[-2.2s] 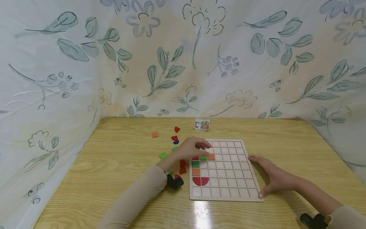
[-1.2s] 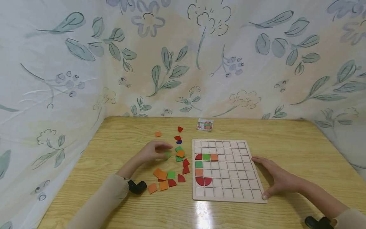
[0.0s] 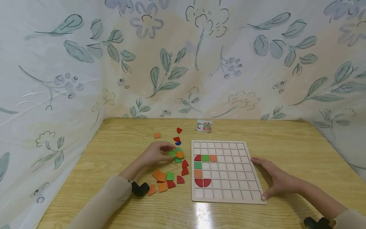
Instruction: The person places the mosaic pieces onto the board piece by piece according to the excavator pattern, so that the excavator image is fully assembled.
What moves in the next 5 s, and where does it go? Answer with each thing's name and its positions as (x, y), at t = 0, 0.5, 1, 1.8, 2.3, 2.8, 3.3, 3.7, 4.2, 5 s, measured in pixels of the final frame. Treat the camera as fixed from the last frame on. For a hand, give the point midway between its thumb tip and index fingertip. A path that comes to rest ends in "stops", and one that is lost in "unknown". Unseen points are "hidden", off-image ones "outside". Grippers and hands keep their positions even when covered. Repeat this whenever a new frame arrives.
light green square tile: (172, 153) (205, 155) (220, 157) stops
teal green square tile: (178, 150) (178, 150) (178, 150) (178, 150) (178, 150) (178, 150) (179, 150) (176, 150) (174, 147) (207, 162)
left hand: (177, 154) (209, 156) (225, 159) (227, 159) (205, 149) (184, 147) (181, 151) (179, 150) (177, 148) (212, 164)

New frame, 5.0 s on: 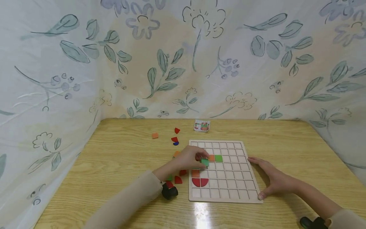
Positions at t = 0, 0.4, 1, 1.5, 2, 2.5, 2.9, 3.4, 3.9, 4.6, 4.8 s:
teal green square tile: (205, 162) (219, 165) stops
red quarter-circle tile: (177, 130) (177, 130) (177, 130) (177, 130) (177, 131) (179, 132) (180, 132) (190, 134) (215, 148) (218, 151) (218, 151)
left hand: (209, 164) (224, 167) (225, 168) (203, 150) (179, 133) (181, 132) (184, 133) (194, 135) (219, 151) stops

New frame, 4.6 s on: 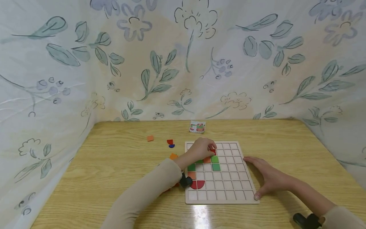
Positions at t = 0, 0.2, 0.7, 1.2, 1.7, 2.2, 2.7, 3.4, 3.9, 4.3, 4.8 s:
orange square tile: (150, 138) (150, 138) (150, 138) (150, 138) (150, 138) (150, 138) (151, 139) (153, 137) (171, 139) (196, 143) (218, 148)
left hand: (217, 153) (218, 153) (215, 150) (182, 136) (152, 140) (149, 138) (154, 138) (157, 136) (175, 138) (202, 142) (224, 150)

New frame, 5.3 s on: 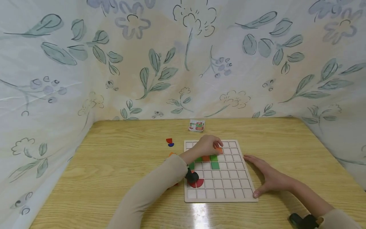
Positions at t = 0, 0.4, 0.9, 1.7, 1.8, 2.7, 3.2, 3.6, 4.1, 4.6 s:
red quarter-circle tile: (169, 141) (169, 141) (169, 141) (169, 141) (169, 141) (167, 142) (167, 144) (165, 145) (168, 142) (192, 142)
left hand: (223, 151) (224, 149) (204, 143) (165, 141) (165, 140) (171, 143) (172, 143) (170, 145) (173, 142) (198, 143)

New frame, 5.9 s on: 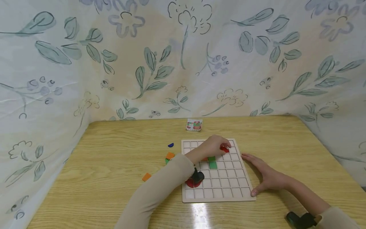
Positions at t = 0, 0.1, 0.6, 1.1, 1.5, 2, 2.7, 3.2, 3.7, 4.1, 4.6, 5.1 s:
blue semicircle tile: (171, 145) (171, 145) (171, 145) (171, 145) (171, 145) (171, 145) (171, 145) (171, 145) (169, 146) (170, 145) (180, 139) (209, 145)
left hand: (230, 151) (230, 151) (231, 150) (230, 151) (228, 150) (188, 134) (171, 143) (173, 147) (173, 147) (173, 145) (183, 140) (212, 145)

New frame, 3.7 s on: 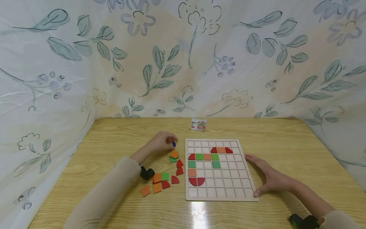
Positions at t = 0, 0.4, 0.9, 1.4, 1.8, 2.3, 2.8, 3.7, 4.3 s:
blue semicircle tile: (174, 144) (174, 143) (184, 138) (214, 145) (232, 151) (239, 156) stops
left hand: (177, 145) (178, 144) (188, 138) (217, 145) (237, 153) (244, 158) (244, 157) (195, 143) (174, 145)

